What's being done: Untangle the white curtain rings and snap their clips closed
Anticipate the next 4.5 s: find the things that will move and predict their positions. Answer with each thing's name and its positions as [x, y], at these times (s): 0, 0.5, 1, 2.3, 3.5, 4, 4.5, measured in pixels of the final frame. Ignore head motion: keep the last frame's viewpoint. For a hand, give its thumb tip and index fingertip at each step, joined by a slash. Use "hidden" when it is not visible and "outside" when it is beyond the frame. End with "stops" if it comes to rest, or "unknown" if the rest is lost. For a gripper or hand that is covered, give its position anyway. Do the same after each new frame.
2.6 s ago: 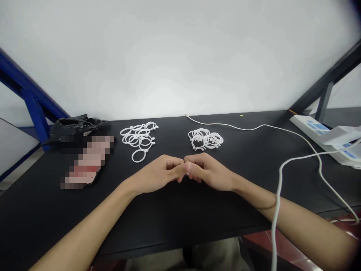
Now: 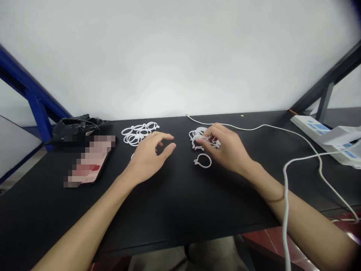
white curtain ring: hidden hidden [161, 154] [184, 162] hidden hidden hidden
left hand: [174, 144]/[174, 140] [143, 152]/[151, 150] [160, 148]/[161, 146] [174, 141]/[179, 173] [171, 145]/[171, 151] [191, 158]/[174, 179] [178, 144]/[179, 146]
right hand: [199, 140]/[204, 142] [210, 133]/[211, 134] [200, 157]/[202, 137] [194, 155]/[199, 170] [191, 149]/[189, 141] [186, 172]/[198, 179] [196, 143]/[198, 152]

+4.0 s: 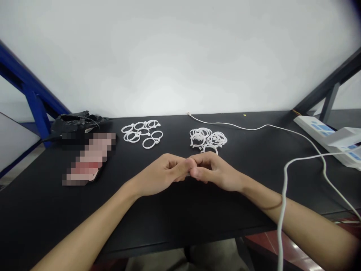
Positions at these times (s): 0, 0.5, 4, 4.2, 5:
left hand: [195, 158]/[176, 179] [180, 143]/[181, 145] unknown
right hand: [189, 172]/[200, 180] [198, 142]/[200, 151] unknown

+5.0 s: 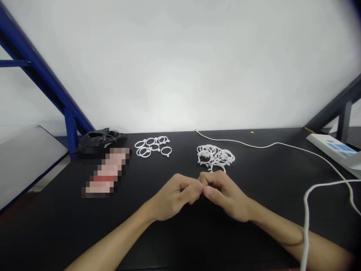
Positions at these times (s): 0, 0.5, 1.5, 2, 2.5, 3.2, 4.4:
white curtain ring: [166, 151] [168, 153] [204, 201] hidden hidden hidden hidden
white curtain ring: [142, 151] [142, 151] [142, 151] [142, 151] [142, 151] [142, 151] [158, 151]
left hand: [202, 181]/[190, 199] [166, 157]/[170, 155] [205, 184]/[193, 206] [162, 152]/[164, 144] [159, 152]/[158, 153] [202, 188]/[197, 198] [158, 154]/[157, 158]
right hand: [201, 188]/[213, 195] [212, 163]/[215, 163] [191, 212]/[205, 207] [209, 165]/[209, 164] [207, 173]/[207, 169] [194, 196]/[206, 195] [208, 161]/[215, 158]

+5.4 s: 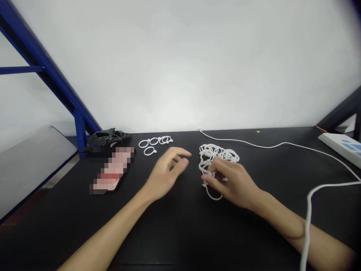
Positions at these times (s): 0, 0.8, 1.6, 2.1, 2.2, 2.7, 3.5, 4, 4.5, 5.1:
white curtain ring: [149, 151] [157, 155] [200, 182] hidden hidden hidden hidden hidden hidden hidden
white curtain ring: [163, 140] [163, 140] [163, 140] [175, 148] [178, 150] [194, 160] hidden hidden hidden hidden
white curtain ring: [166, 139] [166, 139] [166, 139] [166, 139] [166, 139] [166, 139] [166, 139] [168, 145] [173, 149] [178, 149]
left hand: [186, 160]/[189, 160] [159, 154]/[158, 158] [210, 189]/[205, 206] [167, 144]/[166, 144] [167, 144]/[167, 145] [190, 165]/[190, 168] [182, 154]/[187, 146] [170, 150]/[170, 148] [174, 151]/[173, 151] [175, 151]/[174, 147]
right hand: [203, 176]/[212, 177] [208, 163]/[210, 159] [200, 196]/[214, 198] [212, 159]/[219, 161] [213, 158]/[218, 162] [203, 176]/[203, 165] [206, 166]/[214, 169] [213, 155]/[220, 158] [207, 163]/[210, 166] [206, 166]/[209, 169]

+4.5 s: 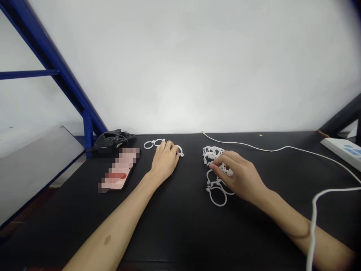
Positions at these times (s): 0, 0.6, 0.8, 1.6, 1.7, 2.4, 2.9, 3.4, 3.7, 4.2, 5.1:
white curtain ring: [178, 151] [182, 151] [183, 151] [222, 191] hidden hidden hidden hidden hidden hidden hidden
white curtain ring: [159, 142] [159, 142] [159, 142] [159, 142] [159, 142] [174, 151] hidden hidden hidden hidden hidden
white curtain ring: [148, 145] [148, 145] [148, 145] [148, 145] [148, 145] [148, 145] [148, 145] [148, 145] [148, 143] [189, 157] hidden
left hand: [179, 153]/[177, 153] [180, 153]/[179, 149] [184, 157]/[185, 155] [221, 188]/[200, 198] [212, 174]/[205, 181] [174, 153]/[174, 156] [213, 192]/[205, 194] [205, 175]/[208, 164] [160, 149]/[156, 142] [185, 159]/[187, 161] [208, 169]/[208, 169]
right hand: [213, 165]/[216, 168] [212, 168]/[214, 171] [211, 169]/[214, 172] [206, 188]/[222, 197] [208, 182]/[218, 189] [216, 162]/[215, 157] [207, 182]/[213, 184] [210, 174]/[220, 178] [218, 159]/[227, 161] [214, 166]/[215, 164] [209, 176]/[215, 177]

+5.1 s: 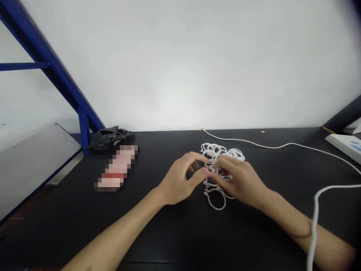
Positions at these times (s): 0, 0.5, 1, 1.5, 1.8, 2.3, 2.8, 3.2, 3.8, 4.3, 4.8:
white curtain ring: [217, 199] [217, 199] [217, 199] [217, 199] [217, 199] [205, 196] [207, 197] [200, 185] [196, 173] [193, 165] hidden
left hand: [207, 168]/[207, 167] [186, 163]/[183, 156] [187, 164]/[183, 155] [198, 172]/[192, 156] [221, 216]/[208, 157] [209, 190]/[202, 155] [210, 190]/[205, 156] [203, 174]/[201, 151] [199, 162]/[201, 145] [209, 179]/[199, 150] [222, 202]/[208, 156]
right hand: [208, 174]/[215, 175] [217, 156]/[219, 153] [206, 170]/[208, 148] [202, 173]/[203, 148] [202, 173]/[202, 147] [200, 174]/[201, 147] [203, 172]/[202, 147] [204, 171]/[203, 146] [205, 167]/[203, 147] stops

